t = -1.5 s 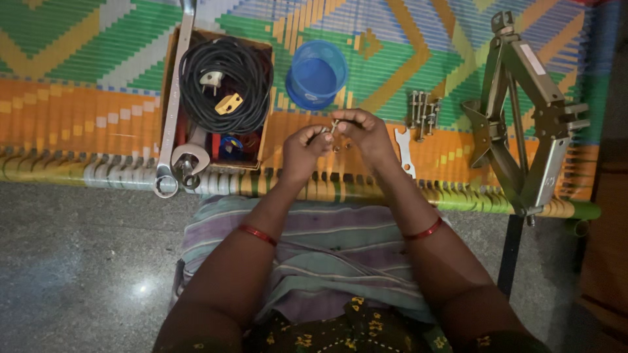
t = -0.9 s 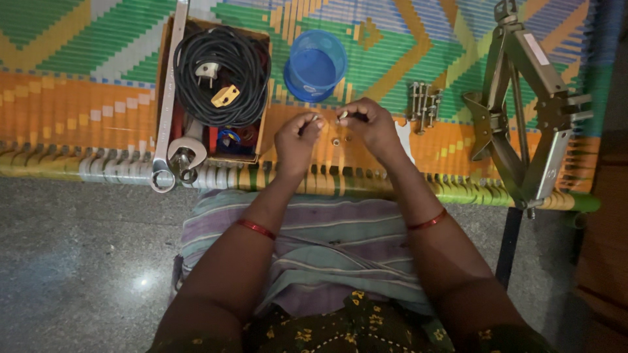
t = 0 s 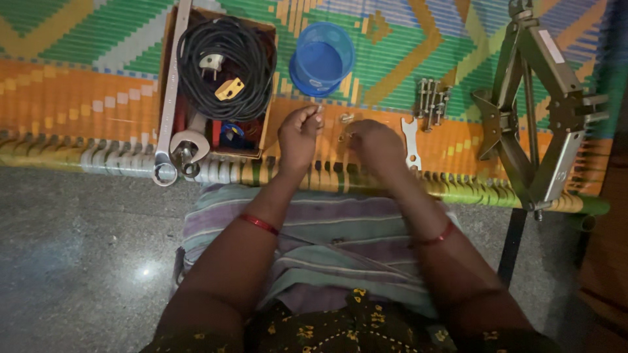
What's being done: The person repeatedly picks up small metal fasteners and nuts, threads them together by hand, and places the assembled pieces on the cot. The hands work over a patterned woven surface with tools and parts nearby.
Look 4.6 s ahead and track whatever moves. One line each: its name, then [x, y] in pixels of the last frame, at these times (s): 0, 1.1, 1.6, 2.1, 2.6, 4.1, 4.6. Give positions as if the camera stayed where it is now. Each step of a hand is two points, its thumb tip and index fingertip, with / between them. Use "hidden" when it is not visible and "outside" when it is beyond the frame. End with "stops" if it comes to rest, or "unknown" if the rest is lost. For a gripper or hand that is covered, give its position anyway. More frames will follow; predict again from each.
steel bolt with nut on its tip: [317, 112] [333, 127] [334, 126] [329, 123] [328, 118] [327, 124] [318, 123]
long steel bolt: [346, 118] [352, 122] [353, 121] [354, 117] [356, 106] hidden [360, 124]
left hand: [318, 113]/[320, 107] [339, 127]/[339, 121] [339, 129]/[340, 123] [335, 127]/[332, 119] [327, 119]/[329, 114] [332, 125]/[326, 121] [327, 125]/[314, 122]
right hand: [351, 142]/[349, 131] [348, 125]/[346, 117] [342, 130]/[346, 120] [353, 122]/[351, 108] [353, 110]/[357, 106] [354, 144]/[355, 132] [369, 127]/[372, 122]

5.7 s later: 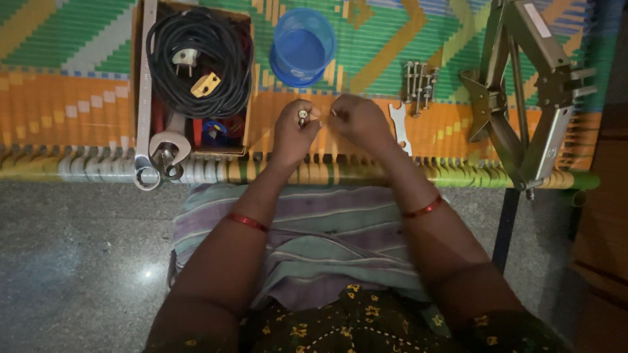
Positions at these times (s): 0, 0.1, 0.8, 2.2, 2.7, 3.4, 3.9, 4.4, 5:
left hand: [320, 122]/[315, 112] [321, 122]/[317, 111] [324, 118]/[322, 109] [321, 111]/[318, 105] [318, 109]/[321, 101] [314, 120]/[326, 110] [320, 115]/[323, 106] [318, 118]/[327, 107] [315, 117]/[328, 100]

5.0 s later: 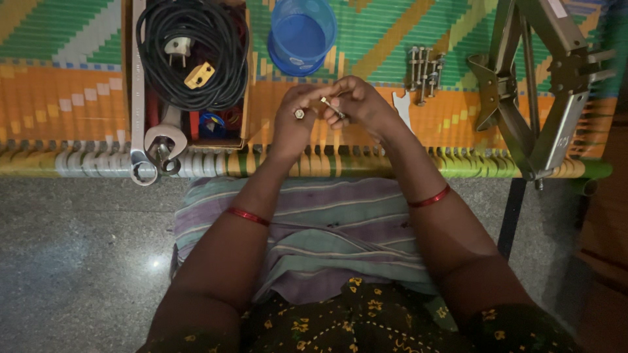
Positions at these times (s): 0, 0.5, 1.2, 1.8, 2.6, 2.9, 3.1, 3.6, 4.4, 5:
long steel bolt: [333, 108] [334, 109] [335, 87] [327, 93] [322, 91] stops
small steel hex nut: [323, 99] [327, 102] [333, 84] [328, 88] [325, 84] [320, 82] [323, 87] [324, 89] [325, 89] [319, 87]
right hand: [330, 98]/[332, 94] [329, 98]/[332, 95] [328, 92]/[331, 79] [323, 97]/[329, 91] [339, 110]/[328, 73] [338, 94]/[336, 88] [336, 97]/[328, 79] [334, 99]/[324, 85] [335, 100]/[328, 87] [338, 100]/[336, 91]

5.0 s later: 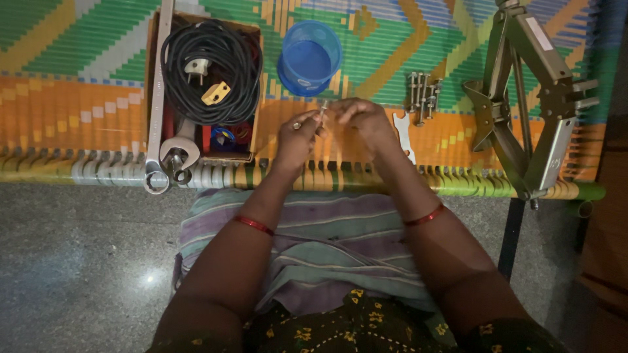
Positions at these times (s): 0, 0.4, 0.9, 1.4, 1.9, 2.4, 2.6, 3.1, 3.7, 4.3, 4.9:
steel bolt with nut on its tip: [297, 126] [299, 125] [298, 124] [299, 126] [300, 127] [300, 126] [300, 128] [301, 126] [304, 127] [300, 126] [312, 124]
long steel bolt: [323, 112] [327, 111] [322, 111] [325, 112] [325, 113] [325, 111] [325, 113] [326, 113] [328, 113] [323, 114] [345, 108]
small steel hex nut: [324, 107] [327, 110] [323, 108] [326, 111] [325, 113] [324, 113] [325, 115] [325, 117] [326, 117] [323, 120] [345, 108]
left hand: [316, 116]/[324, 114] [322, 118]/[328, 118] [317, 117]/[326, 116] [319, 118]/[327, 117] [320, 118]/[328, 120] [318, 118]/[327, 120] [319, 120]/[329, 121] [322, 119]/[330, 122] [323, 121]/[331, 121] [320, 121]/[328, 120] [325, 129]/[316, 113]
right hand: [341, 119]/[340, 111] [337, 118]/[335, 110] [342, 116]/[335, 103] [339, 122]/[330, 106] [338, 123]/[328, 113] [338, 122]/[330, 113] [336, 116]/[332, 107] [340, 119]/[334, 108] [336, 122]/[326, 111] [339, 119]/[339, 114] [350, 102]/[350, 104]

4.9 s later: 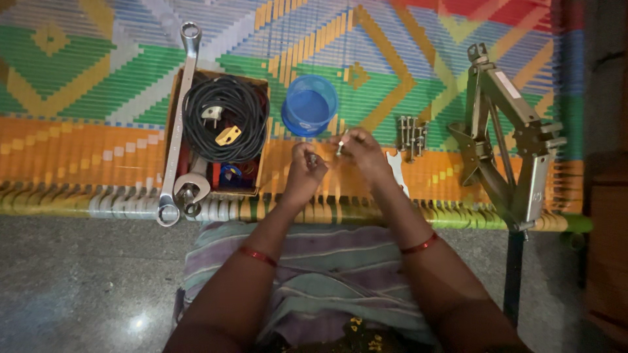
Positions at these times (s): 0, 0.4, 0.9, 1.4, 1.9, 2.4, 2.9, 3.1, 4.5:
right hand: [346, 139]/[346, 141] [342, 149]/[338, 145] [345, 150]/[342, 138] [349, 137]/[343, 138] [326, 159]/[325, 150] [337, 155]/[334, 145] [346, 147]/[339, 140] [346, 147]/[338, 141] [340, 141]/[337, 138]

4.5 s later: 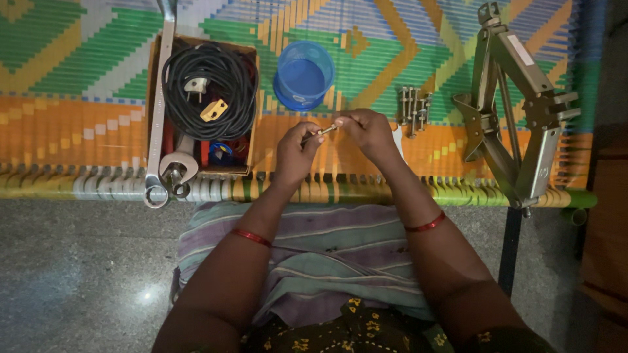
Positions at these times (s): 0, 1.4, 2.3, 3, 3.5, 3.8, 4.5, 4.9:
right hand: [340, 119]/[337, 115] [341, 114]/[351, 131] [340, 131]/[336, 119] [337, 125]/[337, 121] [336, 121]/[336, 124] [335, 120]/[337, 121] stops

